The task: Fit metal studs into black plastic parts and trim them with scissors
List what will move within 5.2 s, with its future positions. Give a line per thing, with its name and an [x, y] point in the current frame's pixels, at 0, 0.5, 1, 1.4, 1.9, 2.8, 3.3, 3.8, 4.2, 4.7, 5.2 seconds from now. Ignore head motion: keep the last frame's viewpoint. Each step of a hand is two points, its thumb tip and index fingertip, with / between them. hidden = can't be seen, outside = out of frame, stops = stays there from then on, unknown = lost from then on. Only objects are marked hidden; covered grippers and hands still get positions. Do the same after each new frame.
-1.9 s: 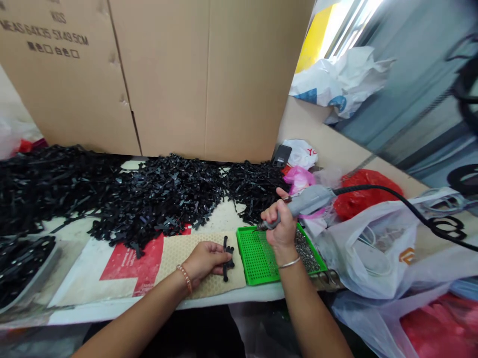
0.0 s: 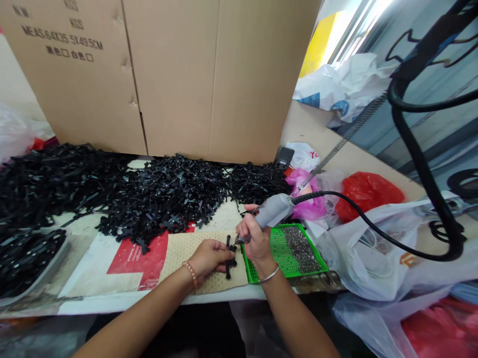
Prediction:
grey electric screwdriver: [268, 215] [269, 215] [268, 215] [270, 214] [268, 215] [299, 208] [286, 205] [284, 205] [293, 206] [270, 221] [269, 225]
right hand: [246, 215]/[248, 209] [248, 215]/[248, 210] [247, 216]/[248, 210] [249, 214]/[249, 209] [247, 216]/[248, 211] [277, 205]/[278, 201] [270, 204]/[272, 201] [268, 205]/[269, 203] [274, 204]/[276, 198] [247, 225]/[247, 218] [247, 226]/[247, 220]

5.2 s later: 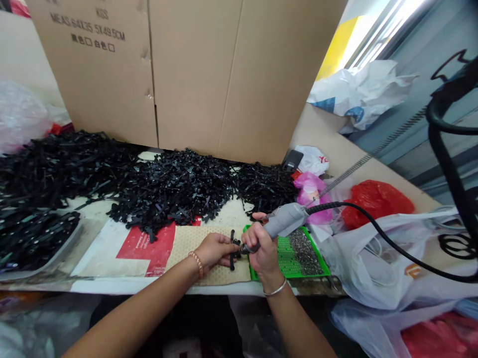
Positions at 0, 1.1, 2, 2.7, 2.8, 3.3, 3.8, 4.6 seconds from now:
grey electric screwdriver: [278, 224] [269, 229] [292, 207] [291, 207] [291, 206] [302, 212] [277, 216] [280, 219]
right hand: [255, 223]/[255, 217] [246, 232]/[245, 229] [276, 205]/[277, 202] [274, 205]/[274, 204] [273, 206]/[274, 205] [279, 207]/[277, 200] [255, 214]/[255, 210] [257, 217]/[258, 213]

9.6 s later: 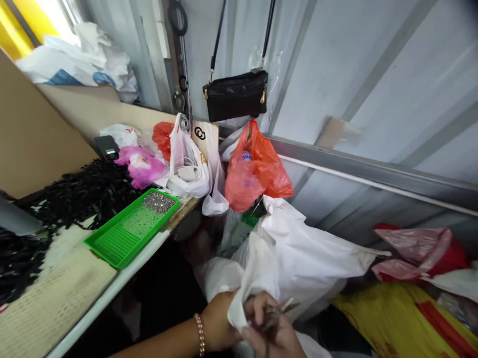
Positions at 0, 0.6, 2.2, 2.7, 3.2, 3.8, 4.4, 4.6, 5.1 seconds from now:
metal scissors: [275, 317] [203, 289] hidden hidden [265, 251] [303, 218] [309, 235] [311, 236] [308, 244]
small white sack: [246, 278] [211, 276] hidden hidden [214, 270] stops
large white woven sack: [314, 264] [314, 264] [314, 264] [314, 264] [314, 264] [287, 268] [293, 263] [294, 260] [302, 246]
left hand: [260, 331]/[263, 321] [184, 258]/[190, 261] [198, 265]/[198, 263] [200, 265]/[201, 262] [207, 258]/[207, 260] [254, 238]/[252, 229] [281, 212]/[281, 203] [279, 210]/[278, 212] [277, 208]/[272, 210]
right hand: [250, 333]/[262, 329] [195, 298]/[207, 279] unknown

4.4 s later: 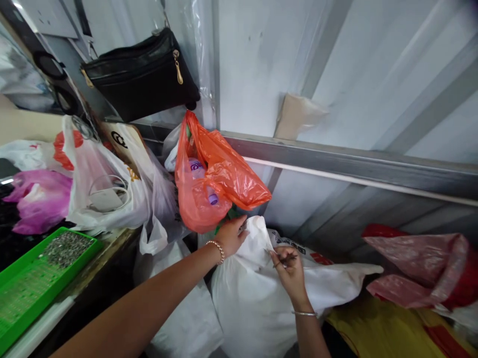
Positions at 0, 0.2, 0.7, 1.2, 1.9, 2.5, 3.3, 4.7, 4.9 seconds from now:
metal scissors: [285, 260] [287, 261] [282, 275] [256, 283] [288, 226] [286, 219] [234, 254] [234, 246] [234, 246]
large white woven sack: [273, 293] [271, 292] [268, 291] [268, 291] [267, 282] [266, 280] [274, 282] stops
black plastic strip with white string: hidden [244, 245] [235, 244] [222, 251] [226, 233] [225, 234] [218, 254] stops
left hand: [247, 232]/[248, 217] [244, 229]/[245, 230] [237, 231]/[234, 232] [228, 234]/[224, 233] [226, 224]/[223, 226] [225, 227]/[225, 228] [222, 241]/[226, 233] [219, 242]/[226, 233] [218, 244]/[225, 234]
right hand: [273, 253]/[283, 258] [273, 254]/[283, 259] [270, 269]/[284, 251] [243, 287]/[247, 282] [277, 227]/[282, 229] [276, 219]/[280, 220] [219, 256]/[228, 264] [219, 244]/[229, 255] [220, 245]/[233, 255]

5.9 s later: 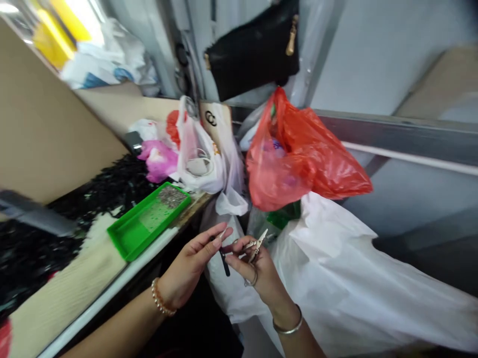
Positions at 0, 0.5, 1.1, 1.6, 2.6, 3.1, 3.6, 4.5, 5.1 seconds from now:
metal scissors: [255, 250] [117, 287] outside outside [21, 306] [78, 293] [157, 294] outside outside
black plastic strip with white string: [225, 262] [55, 310] outside outside outside [38, 321] [100, 287] outside outside
left hand: [223, 242]/[227, 227] [21, 343]/[56, 306] outside outside outside unknown
right hand: [229, 260]/[238, 254] [60, 322]/[105, 296] outside outside outside/[10, 323] [24, 319]/[63, 303] [120, 314]/[141, 295] outside outside

